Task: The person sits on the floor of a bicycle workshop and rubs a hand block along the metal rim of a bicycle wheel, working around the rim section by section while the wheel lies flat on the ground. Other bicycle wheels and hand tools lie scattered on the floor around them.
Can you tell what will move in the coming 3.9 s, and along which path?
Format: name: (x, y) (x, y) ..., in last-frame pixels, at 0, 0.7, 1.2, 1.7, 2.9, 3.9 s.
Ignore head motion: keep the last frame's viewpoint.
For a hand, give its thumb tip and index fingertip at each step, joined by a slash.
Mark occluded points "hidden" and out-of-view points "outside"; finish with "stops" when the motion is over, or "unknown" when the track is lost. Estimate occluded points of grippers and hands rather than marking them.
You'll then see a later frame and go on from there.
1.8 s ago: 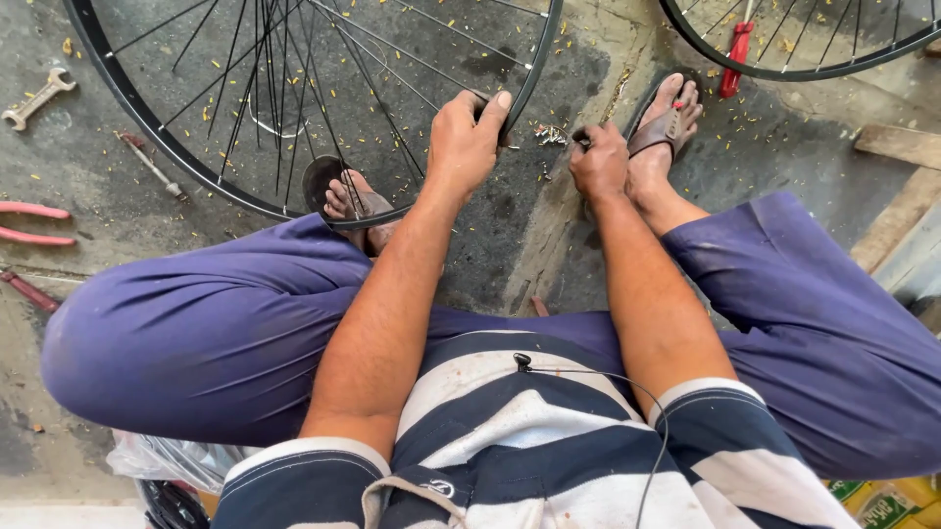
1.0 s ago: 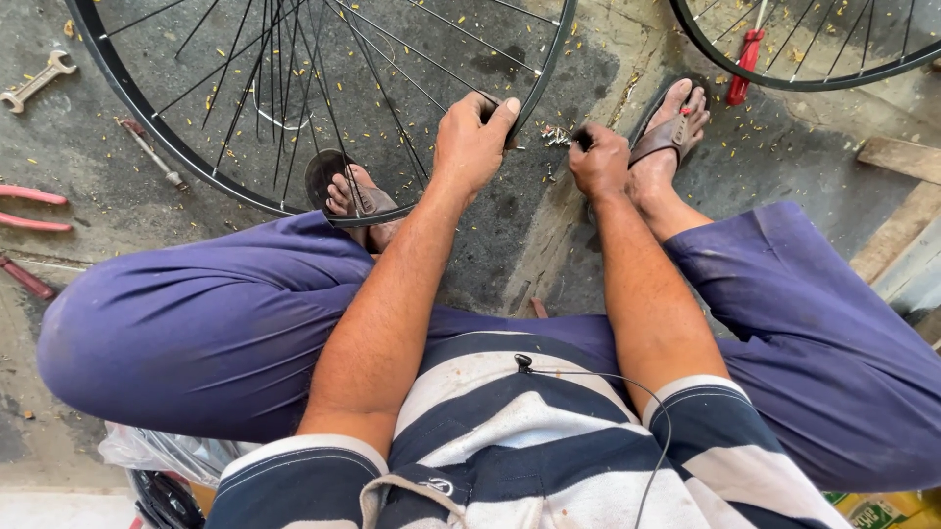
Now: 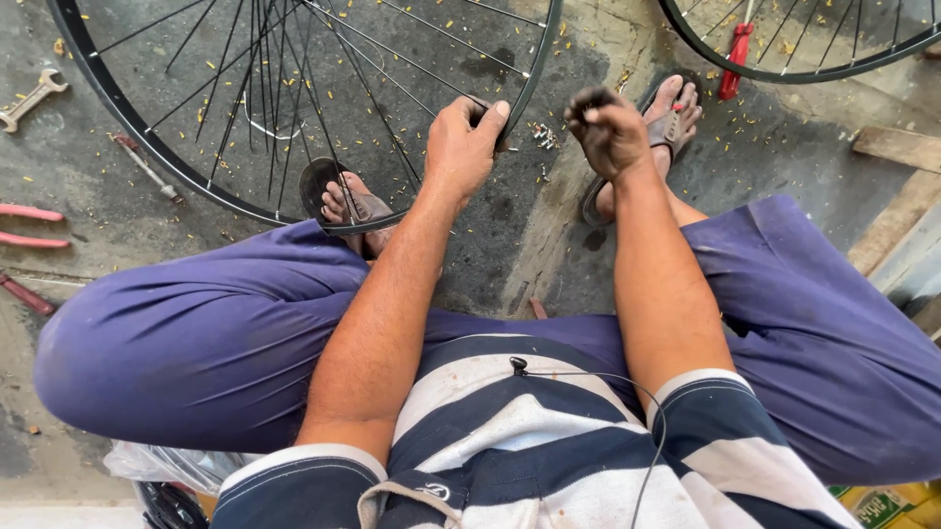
right hand: (591, 109)/(587, 99) (548, 131)/(556, 131) (542, 132)/(553, 128) (578, 114)/(579, 98) (552, 104)/(553, 103) (548, 93)/(555, 89)

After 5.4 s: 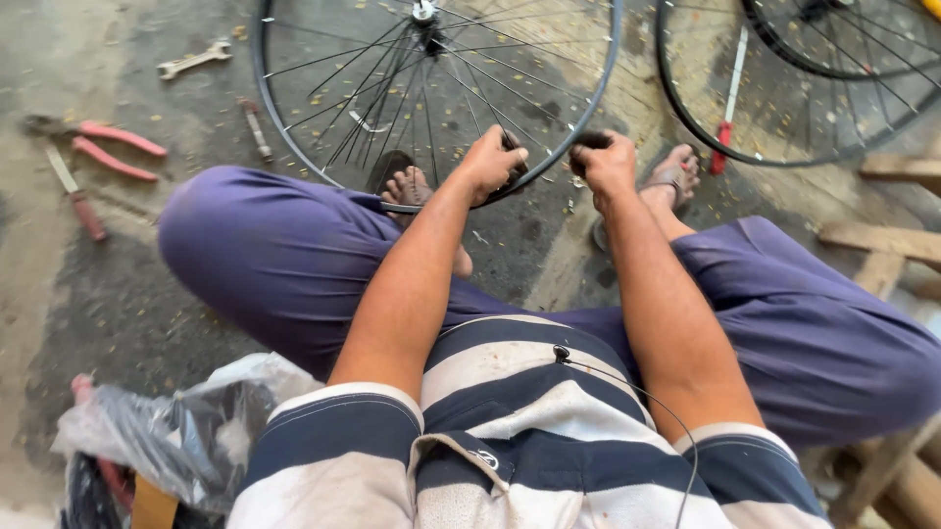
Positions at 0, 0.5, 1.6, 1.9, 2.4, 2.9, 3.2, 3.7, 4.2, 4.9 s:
black spoked bicycle wheel: (434, 51) (438, 68) (437, 69) (436, 69) (426, 86) (421, 87) (426, 81) (416, 90) (420, 85) (422, 78)
left hand: (528, 151)/(517, 148) (557, 136)/(542, 128) (553, 138)/(538, 128) (551, 139)/(536, 130) (555, 148)/(532, 128) stops
right hand: (571, 144)/(572, 136) (569, 164)/(578, 154) (560, 165)/(573, 158) (557, 162)/(573, 157) (580, 155)/(592, 155) (566, 210)/(577, 208) (565, 202)/(575, 202) (566, 205)/(576, 200) (595, 173)/(591, 169) (576, 196)/(578, 186)

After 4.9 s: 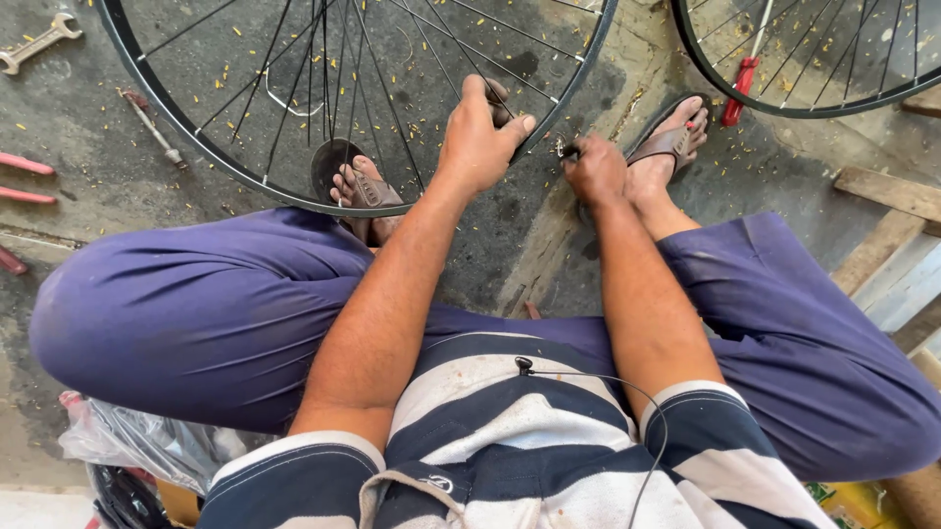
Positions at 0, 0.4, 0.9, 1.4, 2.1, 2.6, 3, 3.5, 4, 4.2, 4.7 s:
black spoked bicycle wheel: (356, 47) (358, 36) (355, 42) (359, 38) outside outside outside outside outside outside outside
left hand: (529, 122)/(496, 97) (525, 126)/(500, 99) (520, 130)/(501, 99) (518, 129)/(500, 99) (525, 108)/(496, 79) (543, 120)/(513, 91) (489, 62)/(453, 48) (425, 56)/(377, 13) (435, 29)/outside (432, 22)/(429, 11) (383, 50)/(374, 40)
right hand: (561, 156)/(564, 144) (554, 146)/(563, 144) (615, 93)/(621, 77) (552, 143)/(565, 138) (558, 86)/(554, 81) (572, 112)/(571, 105) (581, 100)/(573, 94) (587, 97)/(578, 89) (603, 84)/(593, 80) (620, 73)/(606, 76) (607, 81)/(595, 82)

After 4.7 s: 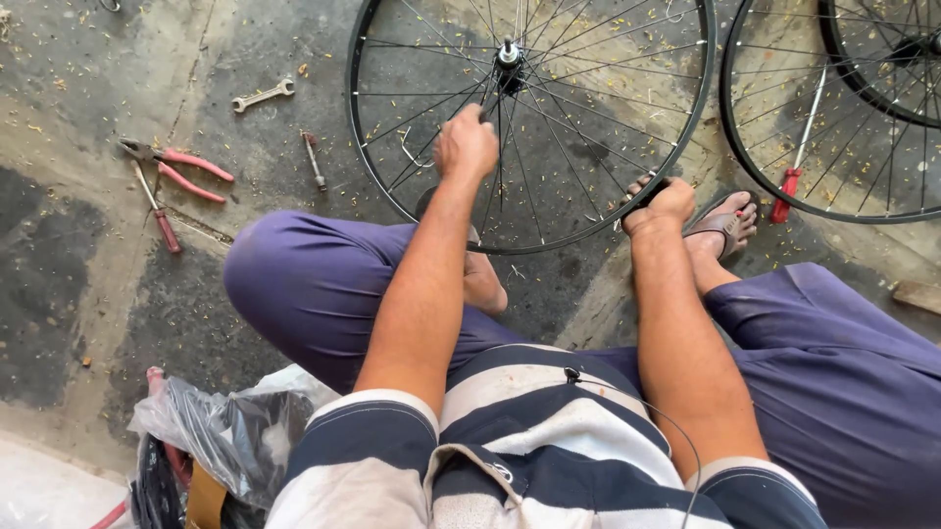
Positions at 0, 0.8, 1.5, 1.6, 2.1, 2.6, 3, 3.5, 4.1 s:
black spoked bicycle wheel: (526, 78) (528, 80) (529, 80) (528, 82) (531, 81) (529, 80) (515, 70) (497, 93) (498, 102)
left hand: (486, 126)/(480, 119) (478, 131)/(475, 116) (492, 119)/(492, 118) (503, 122)/(492, 124) (498, 119)/(490, 114) (564, 205)/(548, 196) (584, 195)/(577, 191) (612, 171)/(600, 164) (618, 171)/(603, 167)
right hand: (666, 168)/(655, 168) (667, 170)/(656, 168) (667, 170)/(658, 168) (666, 170)/(657, 170) (671, 169)/(661, 167) (669, 169)/(660, 167) (671, 131)/(662, 133) (640, 203)/(640, 199) (625, 199)/(637, 189)

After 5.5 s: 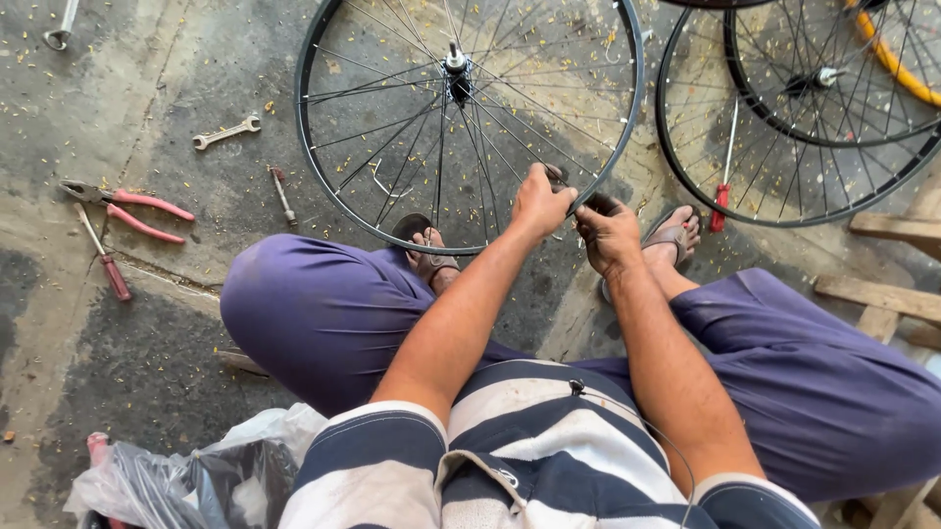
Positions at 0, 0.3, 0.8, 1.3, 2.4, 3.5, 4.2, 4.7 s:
black spoked bicycle wheel: (466, 85) (464, 93) (462, 101) (461, 103) (457, 97) (469, 104) stops
left hand: (572, 192)/(553, 176) (564, 186)/(554, 177) (560, 184)/(549, 176) (558, 185)/(550, 177) (557, 199)/(547, 190) (577, 202)/(583, 192) (570, 209)/(581, 194) (576, 210)/(574, 212)
right hand: (578, 205)/(582, 192) (581, 204)/(583, 193) (580, 204)/(583, 192) (578, 204)/(580, 194) (568, 207)/(572, 198) (582, 223)/(584, 200) stops

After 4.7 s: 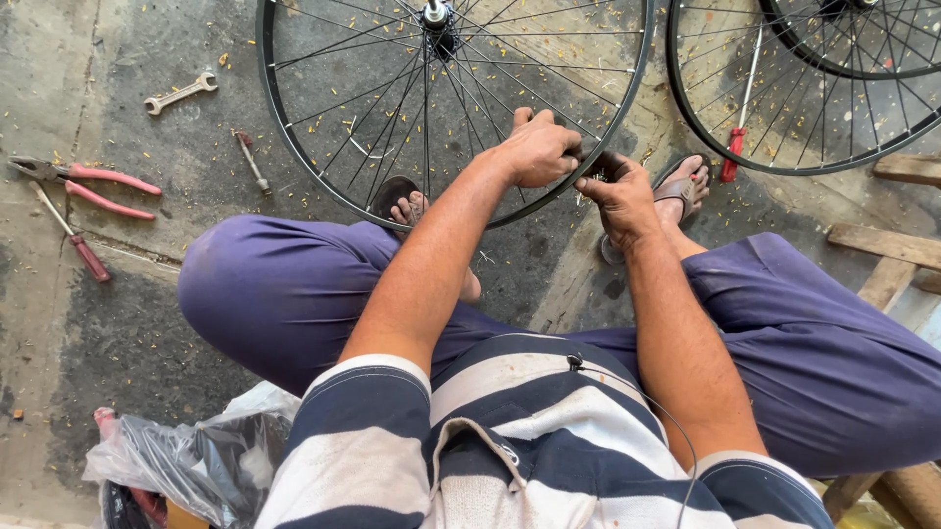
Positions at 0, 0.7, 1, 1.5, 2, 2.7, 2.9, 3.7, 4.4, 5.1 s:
black spoked bicycle wheel: (451, 53) (453, 54) (454, 51) (453, 50) (457, 57) (459, 75) (461, 77) (461, 79) (462, 82) (470, 82)
left hand: (574, 167)/(572, 168) (576, 162)/(577, 160) (581, 157)/(571, 161) (555, 134)/(548, 113) (520, 177)/(507, 178) (566, 149)/(558, 152) (566, 149)/(557, 155) (565, 154)/(556, 159) (569, 155)/(560, 161) (576, 163)/(566, 162)
right hand: (578, 183)/(581, 154) (581, 179)/(584, 149) (582, 182)/(582, 152) (576, 151)/(580, 163) (582, 137)/(587, 148) (609, 183)/(609, 183) (591, 190)/(592, 181) (567, 183)/(574, 177) (570, 187)/(576, 185) (581, 184)/(589, 179)

